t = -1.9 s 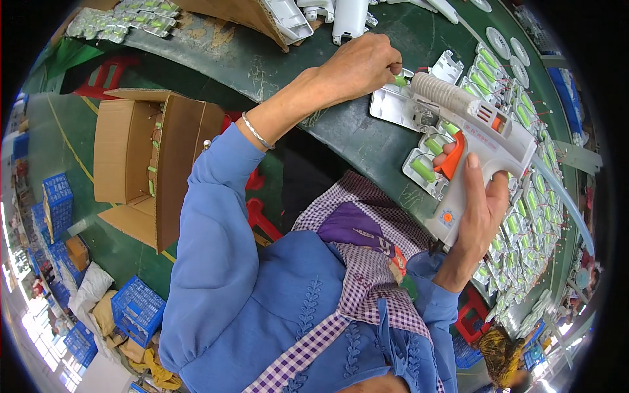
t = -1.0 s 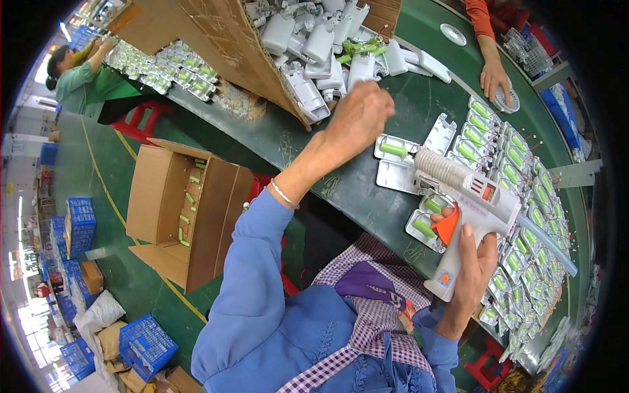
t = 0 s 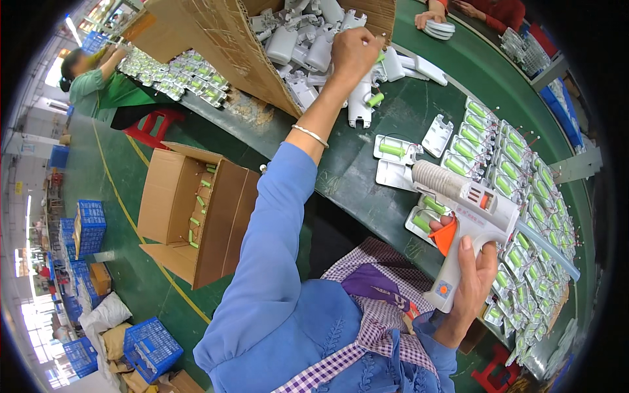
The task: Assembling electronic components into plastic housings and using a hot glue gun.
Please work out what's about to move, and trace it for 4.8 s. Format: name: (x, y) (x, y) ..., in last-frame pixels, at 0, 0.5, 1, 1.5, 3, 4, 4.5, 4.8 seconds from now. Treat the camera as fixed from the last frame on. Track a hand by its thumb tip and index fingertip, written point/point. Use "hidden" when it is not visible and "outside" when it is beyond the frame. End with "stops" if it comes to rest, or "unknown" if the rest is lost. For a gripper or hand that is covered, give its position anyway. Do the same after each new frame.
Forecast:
white hot glue gun: (475, 211) (476, 214) (457, 208) (471, 211) (469, 218) (483, 242) (550, 322) (546, 354)
green wired battery: (392, 149) (392, 149) (392, 149) (392, 149) (392, 149) (398, 151) (438, 151) (543, 159)
green wired battery: (380, 57) (388, 62) (344, 158) (339, 161) (402, 174) (388, 174) (420, 171) (525, 172)
white plastic housing: (396, 149) (396, 149) (396, 149) (396, 149) (396, 149) (408, 153) (454, 158) (551, 168)
white plastic housing: (396, 176) (396, 176) (396, 176) (396, 176) (396, 176) (402, 179) (445, 186) (540, 190)
green wired battery: (375, 99) (392, 112) stops
left hand: (381, 41)/(373, 41) (380, 46)/(377, 56) (346, 164)/(347, 138) (343, 164)/(334, 156) (398, 174)/(395, 164) (383, 159)/(381, 155) (419, 157)/(418, 152) (525, 153)/(522, 144)
right hand: (465, 237)/(470, 213) (466, 242)/(471, 218) (450, 233)/(454, 212) (463, 232)/(462, 218) (460, 238)/(460, 227) (467, 265)/(472, 236) (536, 342)/(549, 315) (532, 374)/(542, 350)

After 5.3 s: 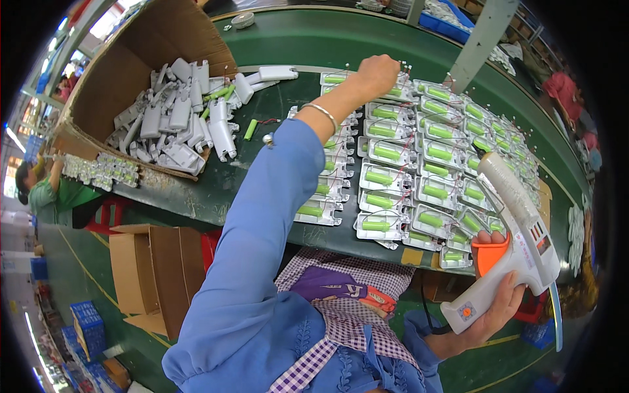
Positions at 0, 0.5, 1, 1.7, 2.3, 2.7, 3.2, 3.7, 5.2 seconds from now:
white hot glue gun: (523, 241) (505, 210) (424, 183) (409, 176) (434, 190) (436, 177) (419, 182) (411, 175) (287, 147)
white plastic housing: (223, 138) (223, 138) (220, 122) (235, 163) (265, 161) (277, 175) stops
white plastic housing: (293, 113) (293, 113) (293, 113) (293, 113) (293, 113) (299, 116) (298, 127) (255, 154) (235, 160)
left hand: (387, 74)/(387, 73) (330, 102)/(334, 93) (242, 145)/(222, 130) (247, 177)/(207, 166) (263, 173)/(255, 174) (311, 143)/(303, 138) (294, 127)/(292, 121) (266, 168)/(268, 160) (236, 174)/(226, 169)
right hand: (515, 273)/(516, 243) (499, 248)/(489, 233) (422, 224)/(431, 192) (408, 214)/(413, 179) (432, 223)/(433, 195) (433, 219)/(440, 185) (411, 219)/(419, 188) (413, 211)/(415, 178) (284, 169)/(293, 157)

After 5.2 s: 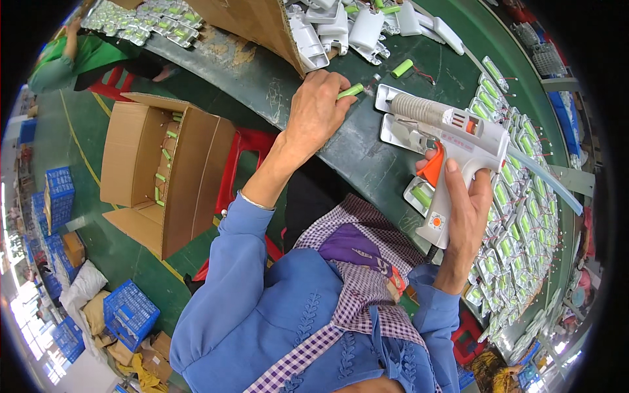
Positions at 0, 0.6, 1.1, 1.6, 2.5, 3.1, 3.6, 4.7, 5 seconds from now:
white hot glue gun: (462, 138) (477, 151) (482, 166) (478, 150) (488, 173) (466, 179) (480, 190) (482, 191) (479, 199)
green wired battery: (402, 68) (402, 68) (402, 68) (402, 68) (415, 61) (341, 101) (364, 104) (406, 134) (406, 133)
green wired battery: (350, 91) (398, 83) (408, 103) stops
left hand: (351, 98)/(343, 85) (388, 84)/(383, 75) (391, 100)/(391, 92) (394, 102)/(392, 93) (410, 63)/(403, 59) (343, 113)/(336, 100) (359, 109)/(351, 96) (401, 131)/(398, 120) (400, 131)/(398, 120)
right hand: (453, 160)/(452, 146) (471, 169)/(468, 159) (475, 183)/(471, 170) (468, 166)/(466, 157) (481, 195)/(478, 176) (458, 204)/(455, 188) (471, 210)/(469, 195) (471, 209)/(467, 198) (468, 217)/(464, 206)

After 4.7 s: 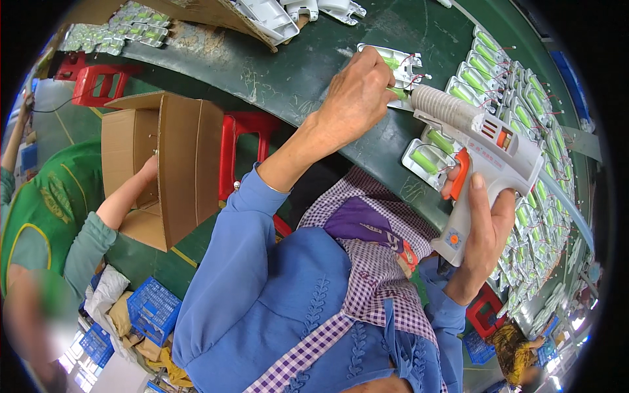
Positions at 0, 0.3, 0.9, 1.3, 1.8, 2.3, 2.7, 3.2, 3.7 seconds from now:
white hot glue gun: (489, 152) (487, 161) (498, 182) (555, 247) (558, 282) (556, 259) (557, 245) (562, 249) (568, 204)
white plastic housing: (401, 99) (401, 99) (411, 95) (445, 102) (528, 149) hidden hidden hidden hidden
white plastic housing: (396, 64) (396, 64) (409, 63) (451, 71) (539, 133) hidden hidden hidden hidden
green wired battery: (397, 94) (397, 93) (383, 91) (402, 89) hidden hidden hidden hidden hidden
green wired battery: (390, 63) (390, 63) (396, 60) (438, 68) hidden hidden hidden hidden hidden
left hand: (392, 93)/(387, 81) (391, 92)/(387, 80) (363, 79)/(369, 73) (384, 71)/(392, 67) (508, 119)/(512, 114) outside outside outside (415, 72)/(404, 55)
right hand: (479, 173)/(474, 161) (475, 183)/(471, 170) (487, 211)/(491, 178) (542, 278)/(550, 240) (545, 306)/(550, 270) (542, 284)/(542, 258) (543, 274)/(545, 247) (549, 272)/(545, 240) (524, 277)/(551, 263)

